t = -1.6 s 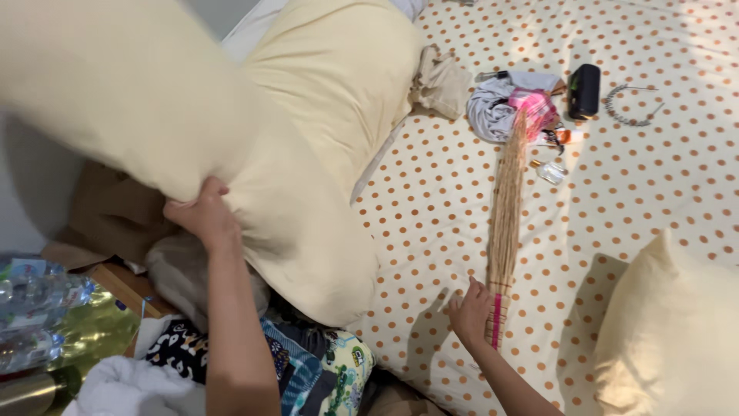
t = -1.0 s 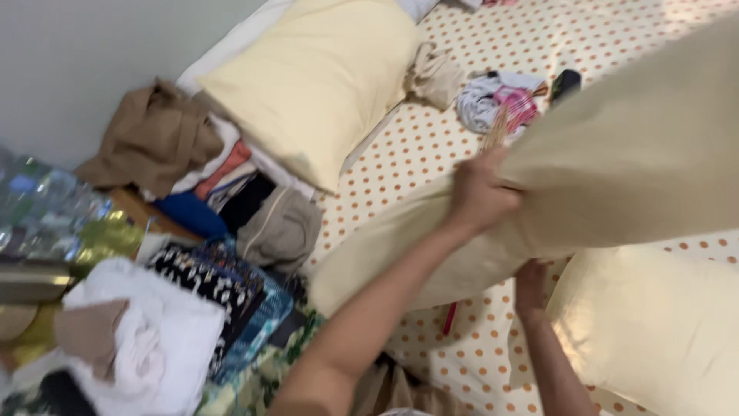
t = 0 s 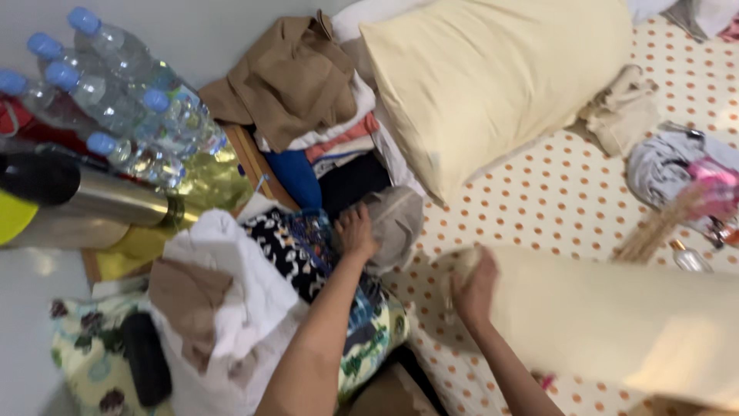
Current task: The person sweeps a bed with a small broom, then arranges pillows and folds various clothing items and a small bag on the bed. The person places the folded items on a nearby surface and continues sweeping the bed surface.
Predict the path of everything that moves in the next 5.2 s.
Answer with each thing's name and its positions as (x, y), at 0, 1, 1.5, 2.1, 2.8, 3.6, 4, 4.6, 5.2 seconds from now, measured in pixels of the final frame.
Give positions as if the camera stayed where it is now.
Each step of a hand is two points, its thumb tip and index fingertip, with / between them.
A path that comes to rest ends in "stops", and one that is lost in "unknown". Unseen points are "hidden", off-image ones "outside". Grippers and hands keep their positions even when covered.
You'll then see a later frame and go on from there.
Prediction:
long cream bolster: (618, 324) (626, 357) stops
cream pillow: (497, 81) (497, 81) (497, 81) (474, 79) (479, 57) (495, 84) (460, 49) (445, 94) (453, 78)
grey zippered bag: (387, 225) (313, 147) (324, 154) (319, 139) (320, 158) (340, 195) stops
left hand: (379, 241)/(362, 205) (332, 188)/(307, 149) (329, 181)/(306, 155) (344, 159)/(311, 135) (352, 170)/(316, 145) (397, 170)/(375, 111) (387, 55)/(358, 70) (360, 119)/(329, 76) (360, 96)/(324, 76)
right hand: (456, 276)/(484, 249) (359, 201)/(354, 177) (455, 173)/(474, 182) (468, 147)/(451, 149) (475, 97)/(467, 93) (503, 127)/(535, 132) outside (445, 180)/(450, 187) (441, 113)/(495, 94)

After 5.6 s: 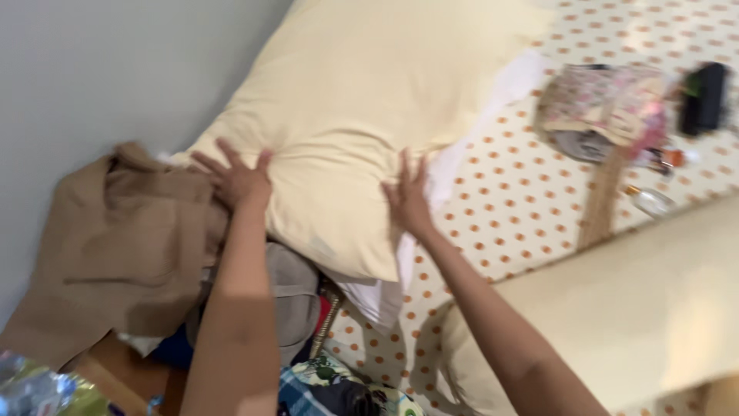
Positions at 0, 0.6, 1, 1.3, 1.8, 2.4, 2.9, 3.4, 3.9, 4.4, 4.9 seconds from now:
long cream bolster: (629, 306) (629, 306) (629, 306) (629, 306) (629, 306) (629, 306) (629, 306) (629, 306) (676, 319) (676, 313) outside
cream pillow: (369, 104) (475, 144) stops
cream pillow: hidden outside outside outside outside outside (410, 90) (425, 108) (456, 151) stops
left hand: (268, 150)/(217, 138) (502, 269)/(482, 235) (626, 372)/(618, 335) outside/(641, 375) outside (433, 142)/(500, 95) (303, 147)/(245, 171) (323, 173)/(257, 186) (535, 380)/(503, 303) (515, 352)/(516, 335) (550, 342)/(548, 328)
right hand: (381, 185)/(408, 148) (625, 318)/(654, 311) (694, 402)/outside outside outside outside (402, 191)/(405, 188) (440, 233)/(449, 218) (627, 326)/(673, 343) (669, 330)/(632, 323) outside

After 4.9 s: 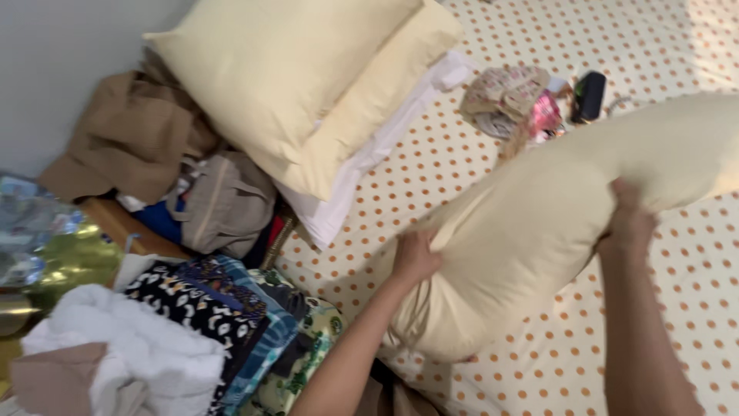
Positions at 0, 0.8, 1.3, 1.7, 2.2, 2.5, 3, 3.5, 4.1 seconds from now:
long cream bolster: (566, 208) outside outside (200, 82) stops
small stick broom: (514, 144) (514, 144) (514, 144) (498, 237) (592, 303) (606, 299) stops
beige floral pouch: (502, 95) (502, 95) (502, 95) (502, 95) (502, 95) (502, 95) (530, 81) (508, 139) (532, 133)
left hand: (434, 250)/(434, 240) (268, 55)/outside (255, 68)/outside (324, 127)/(277, 93) (434, 241)/(432, 201) (431, 249)/(427, 208) (436, 261)/(417, 211) (462, 210)/(438, 177) (482, 189)/(477, 191)
right hand: (617, 181)/(624, 180) outside (329, 72)/(338, 36) (443, 272)/(474, 270) (523, 329)/(549, 343) (536, 270)/(568, 276) (521, 130)/(519, 130) (474, 195)/(474, 207) (539, 200)/(538, 198)

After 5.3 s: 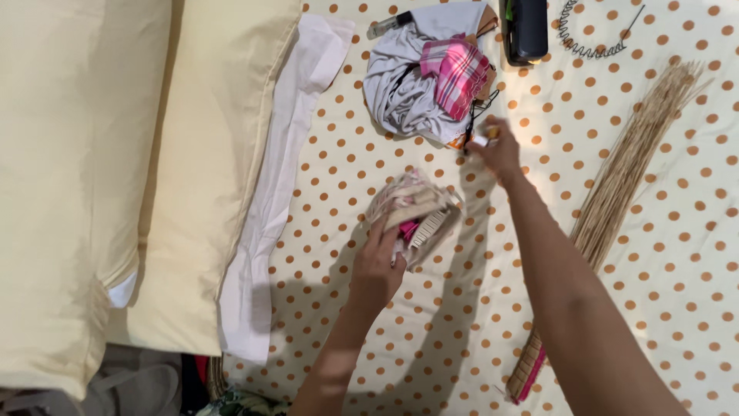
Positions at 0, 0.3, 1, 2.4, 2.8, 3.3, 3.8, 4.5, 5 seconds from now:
beige floral pouch: (413, 217) (430, 319) outside outside outside outside outside (382, 366) (380, 335)
small glass perfume bottle: (492, 135) (550, 236) outside (424, 367) (433, 344) hidden hidden hidden hidden
orange bottle with white cap: (477, 141) (508, 208) (477, 376) (427, 301) (421, 277) (416, 290) (402, 282) stops
left hand: (400, 256)/(394, 228) (411, 325)/(403, 283) (417, 412)/(400, 371) (400, 408)/(400, 377) (405, 406)/(386, 372) (405, 392)/(385, 376) (411, 380)/(398, 364) (373, 303)/(377, 292) (378, 300)/(381, 290)
right hand: (468, 145)/(485, 126) (513, 221)/(536, 206) outside/(514, 404) (409, 366)/(426, 346) (419, 338)/(425, 325) (433, 390)/(430, 371) outside (449, 142)/(459, 109) (450, 70)/(448, 67)

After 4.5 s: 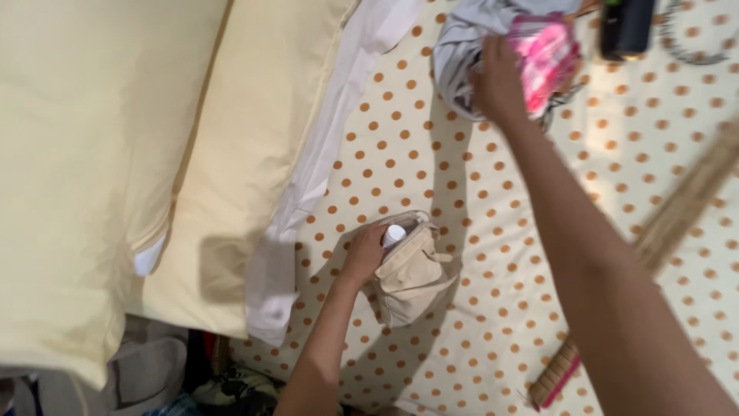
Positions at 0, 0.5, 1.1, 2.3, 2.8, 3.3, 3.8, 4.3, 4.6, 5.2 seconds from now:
beige floral pouch: (410, 272) (409, 265) (422, 306) (414, 369) (398, 399) (399, 400) (417, 364) (407, 362) (399, 378) (368, 366)
left hand: (390, 237)/(393, 228) (392, 238)/(395, 230) (420, 283)/(410, 267) (410, 363)/(408, 348) (450, 400)/(437, 387) (451, 381)/(449, 375) (424, 360)/(421, 359) (382, 371)/(386, 373) (392, 359)/(392, 361) (224, 355)/(189, 345)
right hand: (473, 78)/(485, 42) (477, 8)/(475, 5) (420, 271)/(413, 255) (458, 352)/(456, 349) (449, 373)/(447, 366) (456, 383)/(454, 373) (471, 333)/(466, 323) (475, 299)/(472, 290) (431, 389)/(408, 358) (400, 345)/(396, 333)

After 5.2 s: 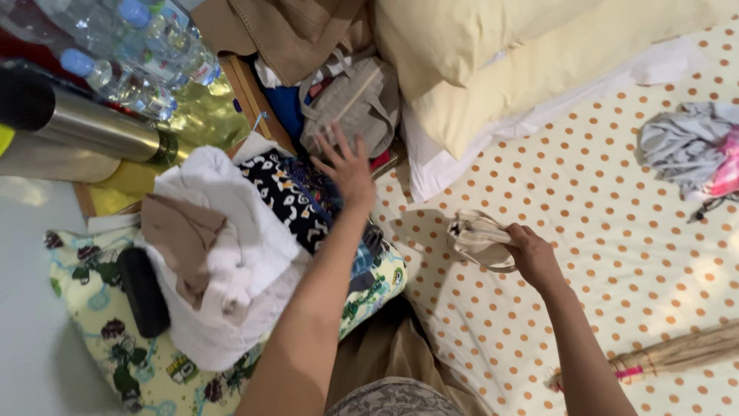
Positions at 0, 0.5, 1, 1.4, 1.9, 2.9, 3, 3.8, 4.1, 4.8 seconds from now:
grey zippered bag: (352, 106) (339, 102) (327, 115) (327, 115) hidden hidden hidden hidden hidden hidden
beige floral pouch: (479, 239) (362, 168) (348, 177) (363, 152) stops
wavy metal headband: outside outside outside outside outside (658, 99) (652, 94) (606, 198) (590, 205) (590, 205)
light grey cloth: (681, 144) (681, 144) (681, 144) (681, 144) (681, 144) (681, 144) (636, 92) (583, 184) (560, 194) (560, 194)
pink plaid face mask: (725, 164) (725, 164) (725, 164) (725, 164) (725, 164) (725, 164) (680, 114) (603, 222) (579, 230) (579, 230)
black glasses case: outside outside outside outside outside outside outside outside (723, 148) (681, 230)
left hand: (358, 170)/(355, 140) (300, 107)/(295, 105) (386, 146)/(361, 133) (506, 217)/(508, 180) (527, 209)/(526, 151) (532, 209)/(518, 149) (533, 208)/(519, 149) (512, 189)/(514, 163) (528, 159)/(543, 149) (525, 193)/(522, 166)
right hand: (505, 245)/(506, 237) (382, 144)/(375, 139) (381, 188)/(382, 160) (528, 232)/(539, 222) (618, 240)/(638, 235) (590, 126)/(634, 112) (568, 126)/(613, 104) (598, 215)/(610, 198) (660, 182)/(698, 185) (591, 271)/(633, 261)

